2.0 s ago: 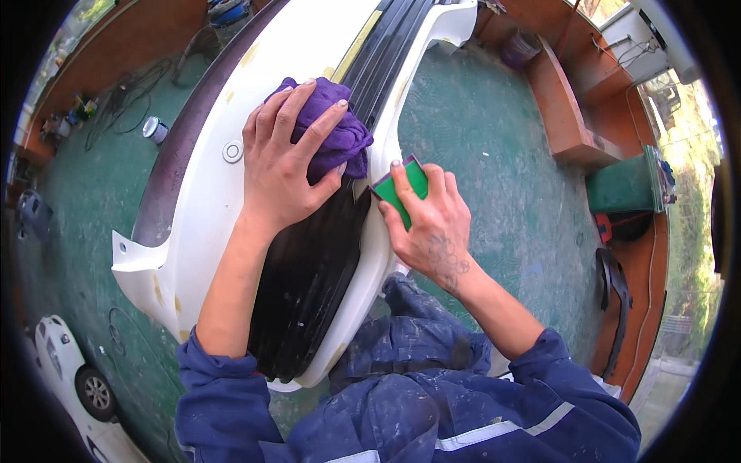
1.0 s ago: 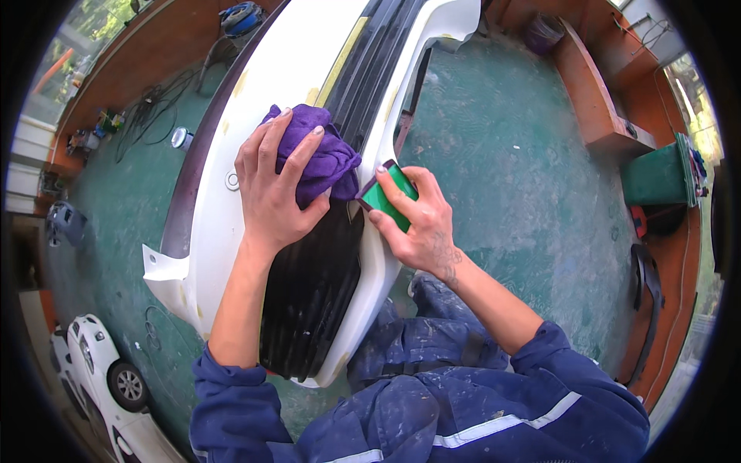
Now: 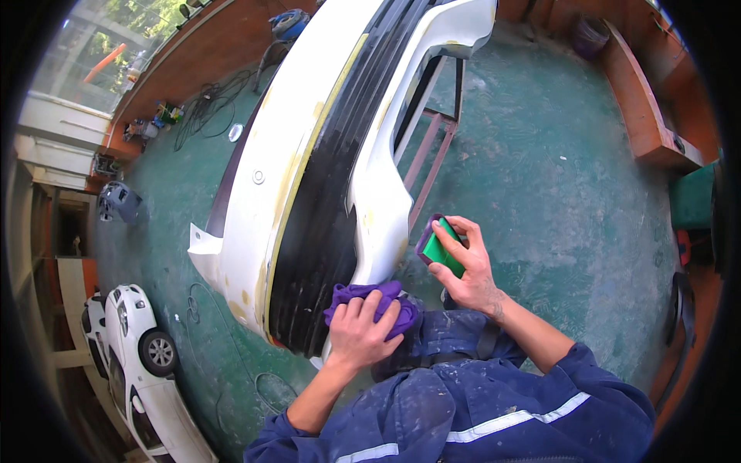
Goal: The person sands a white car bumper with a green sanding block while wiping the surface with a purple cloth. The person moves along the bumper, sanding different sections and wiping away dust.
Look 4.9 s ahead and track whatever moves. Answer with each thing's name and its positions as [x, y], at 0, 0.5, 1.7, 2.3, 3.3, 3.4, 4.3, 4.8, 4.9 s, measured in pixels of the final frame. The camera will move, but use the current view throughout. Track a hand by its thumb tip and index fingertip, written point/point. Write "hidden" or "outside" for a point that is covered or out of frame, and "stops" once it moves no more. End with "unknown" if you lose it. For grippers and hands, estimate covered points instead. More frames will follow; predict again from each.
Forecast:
green sanding block: [440, 247] [381, 219] [396, 237] [405, 243] [415, 241] [430, 214] [429, 274] [411, 256] [412, 238]
purple cloth: [373, 307] [374, 303] [371, 299] [319, 249] [316, 249] stops
left hand: [394, 332]/[396, 305] [378, 320]/[367, 288] [378, 315]/[368, 285] [334, 265]/[321, 241] [335, 265]/[323, 247] [329, 258]/[326, 248] [333, 267]/[319, 246] [323, 267]/[314, 247] [324, 268]/[313, 246]
right hand: [432, 269]/[433, 227] [383, 246]/[366, 213] [384, 249]/[403, 206] [396, 238]/[416, 212] [405, 211]/[443, 202] [415, 179]/[457, 171] [416, 261]/[446, 237] [398, 252]/[416, 220] [400, 244]/[413, 212]

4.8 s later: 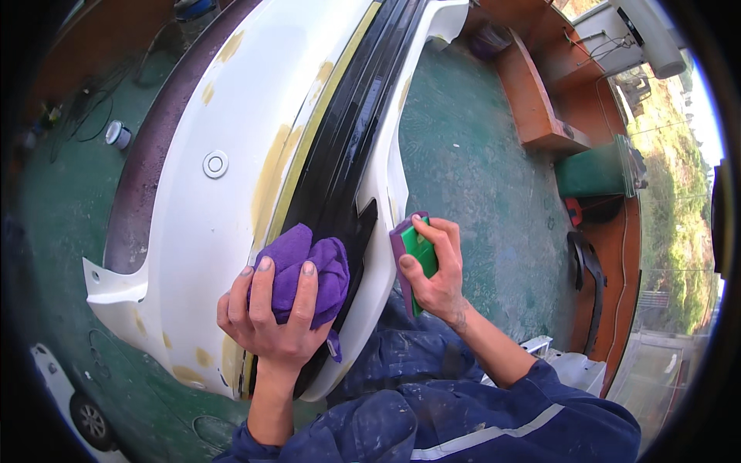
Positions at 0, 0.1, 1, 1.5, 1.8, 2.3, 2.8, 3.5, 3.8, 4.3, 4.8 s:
green sanding block: [415, 252] [410, 232] [384, 182] [396, 227] [394, 242] [366, 208] [396, 235] [395, 225] [390, 208] [383, 187] [396, 226]
purple cloth: [303, 275] [302, 272] [279, 279] [278, 283] [277, 290] [261, 279] [267, 288] [264, 290] [264, 287] [266, 282] [272, 280]
left hand: [317, 291]/[309, 266] [317, 291]/[306, 266] [302, 298]/[268, 269] [304, 302]/[263, 273] [304, 308]/[260, 280] [288, 300]/[244, 272] [294, 309]/[249, 282] [288, 308]/[250, 283] [287, 305]/[250, 279] [281, 297]/[256, 269] [293, 295]/[258, 271]
right hand: [397, 250]/[413, 213] [396, 242]/[407, 203] [371, 202]/[379, 164] [384, 251]/[390, 209] [380, 266]/[385, 220] [349, 246]/[358, 185] [383, 261]/[388, 214] [381, 248]/[388, 206] [377, 232]/[385, 193] [370, 209]/[380, 168] [379, 249]/[392, 206]

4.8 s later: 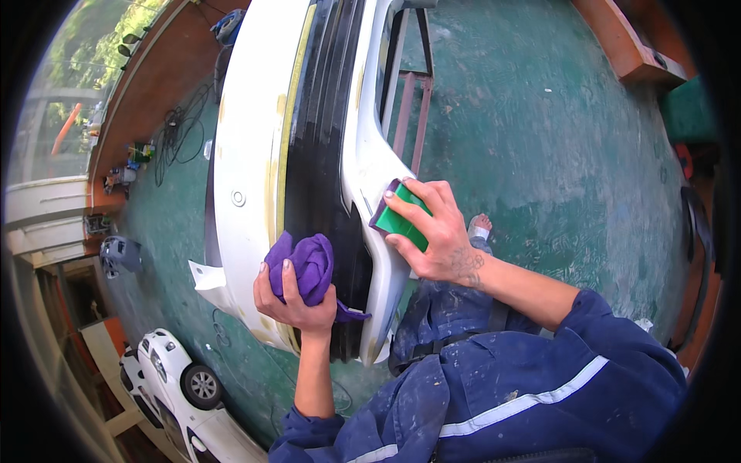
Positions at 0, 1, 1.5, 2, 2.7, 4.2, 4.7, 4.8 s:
green sanding block: [402, 215] [499, 197] [472, 143] [466, 51] [386, 68] [390, 130] [390, 62] [391, 102]
purple cloth: [300, 267] [353, 222] [333, 48] [312, 24] [291, 84] [284, 79] stops
left hand: [322, 277]/[285, 262] [384, 219]/[373, 203] [381, 30]/[352, 11] [397, 36]/[387, 33] [356, 109]/[353, 54] [329, 83]/[325, 48] stops
right hand: [390, 238]/[388, 199] [490, 194]/[497, 170] [459, 144]/[466, 106] [399, 83]/[386, 66] [395, 103]/[368, 66] [398, 165]/[369, 127] [398, 99]/[372, 64] [401, 136]/[373, 99]

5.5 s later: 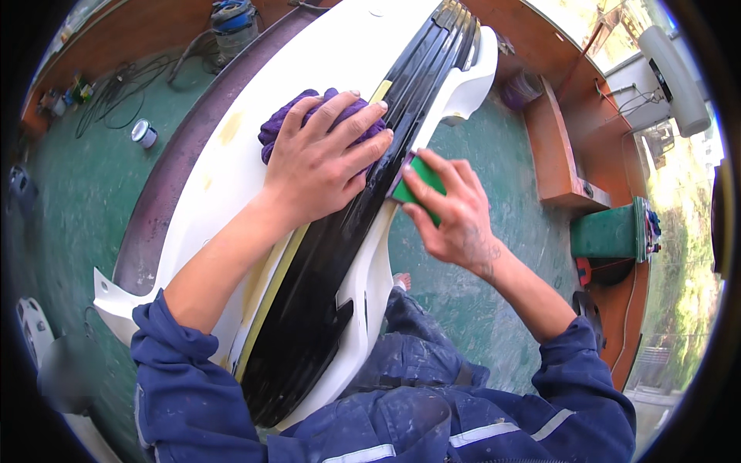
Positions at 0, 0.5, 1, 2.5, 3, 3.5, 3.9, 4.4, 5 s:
green sanding block: [418, 182] [418, 188] [406, 216] [428, 175] [406, 210] [406, 212] [415, 188] [416, 185] [395, 242]
purple cloth: [318, 128] [320, 130] [320, 135] [433, 80] stops
left hand: [357, 162]/[383, 138] [358, 163]/[384, 139] [353, 167]/[382, 139] [436, 100]/[467, 80] [445, 104]/[468, 78] [445, 106]/[467, 79] [445, 106]/[466, 78] [442, 102]/[466, 73] [438, 104]/[468, 76]
right hand: [412, 213]/[406, 172] [415, 210]/[413, 171] [401, 241]/[398, 204] [409, 212]/[418, 169] [405, 236]/[402, 189] [400, 240]/[398, 196] [410, 225]/[406, 180] [410, 221]/[409, 177] [394, 267]/[386, 220]

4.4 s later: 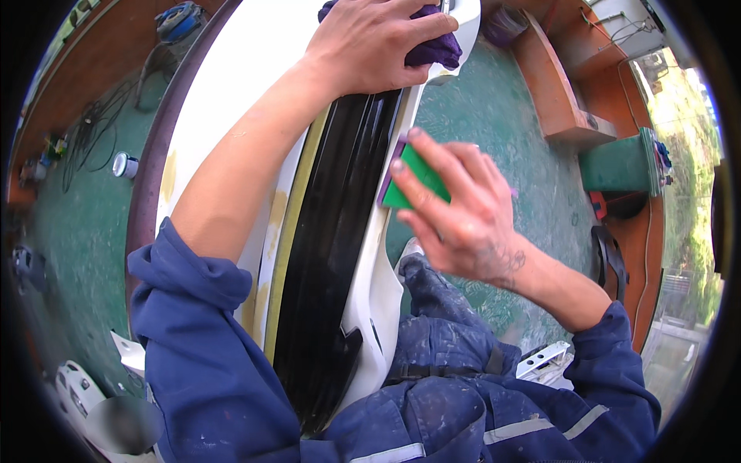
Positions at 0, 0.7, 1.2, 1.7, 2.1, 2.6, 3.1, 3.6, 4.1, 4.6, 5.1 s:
green sanding block: [415, 176] [401, 253] [409, 211] [418, 181] [421, 167] [469, 205] [396, 204] [412, 145] [397, 217] [406, 198] [422, 161]
purple cloth: [405, 37] [410, 37] [412, 37] [410, 36] [412, 35] [332, 285] [335, 310] [334, 305] [334, 307] [332, 310] [336, 304]
left hand: [427, 60]/[451, 20] [423, 64]/[455, 24] [422, 65]/[453, 23] [416, 57]/[455, 24] [417, 59]/[450, 29] [372, 321]/[375, 310] [365, 341]/[374, 338] [359, 336]/[377, 335] [364, 336]/[376, 334] stops
right hand: [415, 219]/[403, 170] [405, 278]/[384, 232] [407, 236]/[397, 190] [412, 220]/[405, 173] [419, 194]/[419, 147] [458, 212]/[471, 166] [370, 218]/[382, 168] [380, 181]/[395, 132] [382, 252]/[385, 209] [391, 218]/[393, 175] [408, 208]/[400, 168]

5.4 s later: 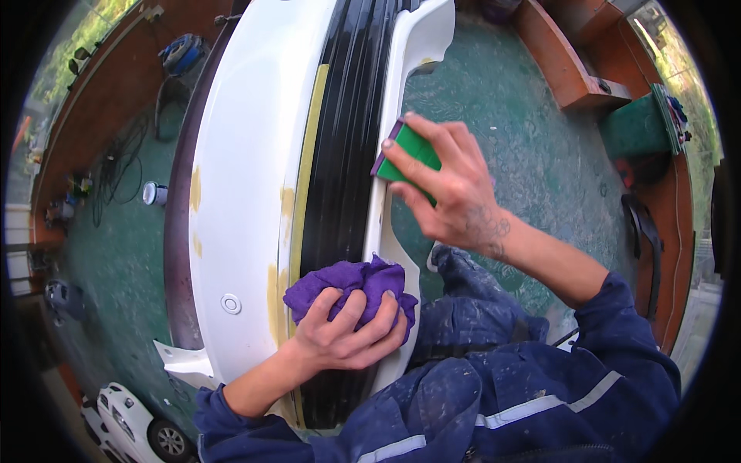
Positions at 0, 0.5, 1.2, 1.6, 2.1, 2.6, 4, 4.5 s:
green sanding block: [406, 157] [402, 184] [417, 201] [378, 181] [390, 263] [390, 153] [384, 147] [369, 199]
purple cloth: [351, 292] [349, 292] [396, 21] [390, 18] [395, 12] [325, 126] [331, 115] [330, 125]
left hand: [383, 320]/[390, 316] [377, 317]/[393, 314] [396, 36]/[413, 6] [401, 25]/outside [392, 21]/outside [343, 156]/[351, 141] [343, 152]/[366, 124] [337, 156]/[357, 138]
right hand: [399, 202]/[387, 160] [391, 209]/[387, 167] [400, 232]/[411, 173] [373, 234]/[370, 176] [379, 284]/[380, 229] [370, 160]/[388, 126] [381, 131]/[387, 120] [373, 151]/[372, 155]

